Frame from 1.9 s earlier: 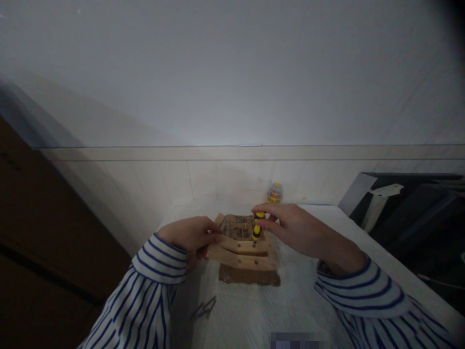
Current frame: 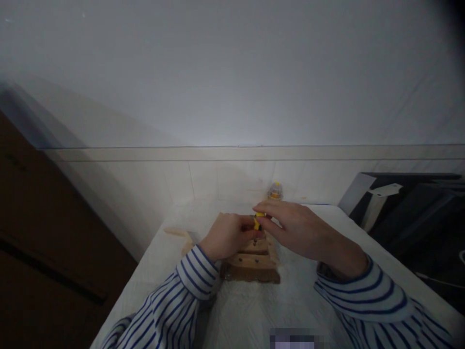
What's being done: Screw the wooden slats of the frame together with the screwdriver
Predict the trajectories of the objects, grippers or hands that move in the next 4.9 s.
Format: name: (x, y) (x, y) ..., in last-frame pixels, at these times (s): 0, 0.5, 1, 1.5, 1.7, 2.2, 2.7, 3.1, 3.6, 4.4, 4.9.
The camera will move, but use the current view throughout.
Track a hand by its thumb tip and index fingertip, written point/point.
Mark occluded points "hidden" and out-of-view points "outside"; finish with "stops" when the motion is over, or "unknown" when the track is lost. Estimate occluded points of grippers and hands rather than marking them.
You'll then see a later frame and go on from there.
right hand: (260, 219)/(252, 212) (263, 217)/(255, 211) (265, 218)/(257, 214) (263, 218)/(258, 216) (262, 218)/(259, 215) (261, 218)/(258, 213) (263, 220)/(256, 212) (263, 218)/(258, 213) (262, 219)/(262, 214) (264, 217)/(256, 212) (263, 218)/(258, 213)

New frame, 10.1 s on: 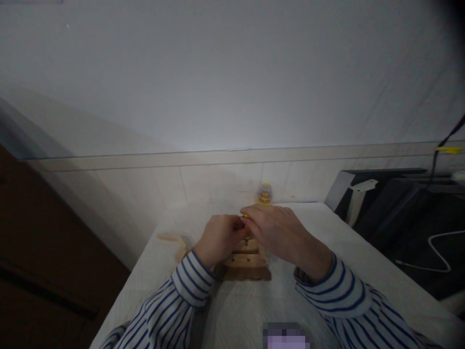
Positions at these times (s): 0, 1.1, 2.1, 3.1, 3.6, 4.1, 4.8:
right hand: (246, 219)/(243, 217) (244, 219)/(249, 221) (247, 218)/(240, 215) (246, 221)/(243, 216) (264, 262)/(271, 252) outside/(273, 309) (251, 213)/(244, 204)

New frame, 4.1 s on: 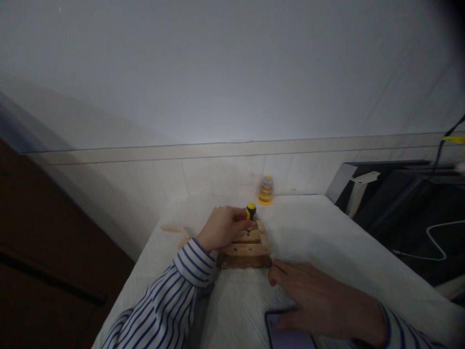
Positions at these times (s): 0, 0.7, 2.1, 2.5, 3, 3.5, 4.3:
right hand: (283, 328)/(274, 292) (253, 201)/(246, 192) (250, 212)/(252, 209) (251, 211)/(251, 206) (254, 209)/(248, 204) (254, 210)/(253, 206) (252, 211)/(243, 204)

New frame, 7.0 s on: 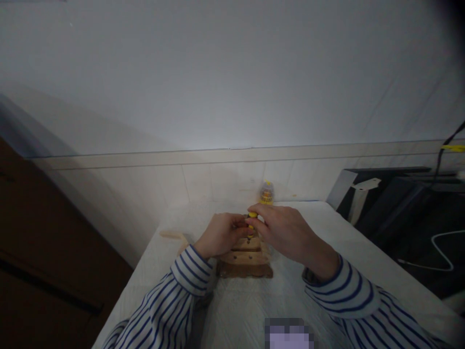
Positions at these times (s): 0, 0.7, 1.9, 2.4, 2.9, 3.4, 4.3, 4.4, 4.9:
yellow and black screwdriver: (251, 223) (246, 223) (318, 218) (336, 288) (304, 285) (313, 302) stops
cardboard block with two wooden slats attached: (244, 245) (244, 245) (244, 245) (239, 248) (238, 248) (238, 250) (248, 238) (249, 237) (240, 244)
left hand: (253, 230)/(255, 231) (249, 230)/(251, 231) (228, 222)/(229, 217) (210, 253)/(199, 239) (217, 257)/(217, 255) (212, 255)/(215, 256) (214, 253)/(207, 245) (213, 253)/(204, 245) (227, 261)/(216, 237)
right hand: (250, 220)/(250, 214) (247, 221)/(247, 213) (287, 210)/(281, 201) (314, 274)/(303, 257) (303, 294)/(290, 279) (293, 291)/(280, 257) (266, 277)/(271, 243) (265, 274)/(274, 242) (253, 291)/(265, 254)

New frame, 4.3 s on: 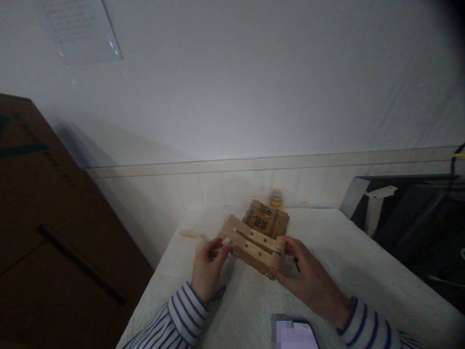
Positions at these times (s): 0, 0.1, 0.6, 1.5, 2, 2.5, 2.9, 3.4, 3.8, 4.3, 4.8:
cardboard block with two wooden slats attached: (259, 238) (260, 236) (252, 242) (262, 248) (261, 249) (260, 253) (261, 254) (261, 251) (258, 254) stops
left hand: (230, 246)/(224, 241) (229, 246)/(221, 241) (241, 251)/(231, 234) (238, 245)/(235, 233) unknown
right hand: (273, 267)/(278, 240) (273, 265)/(280, 239) (263, 278)/(273, 249) (288, 250)/(286, 238) (286, 252)/(287, 239) (290, 258)/(288, 250) (280, 271)/(277, 252) (273, 276)/(269, 257) (272, 277)/(269, 260) (258, 260)/(253, 245) (227, 252)/(228, 246)

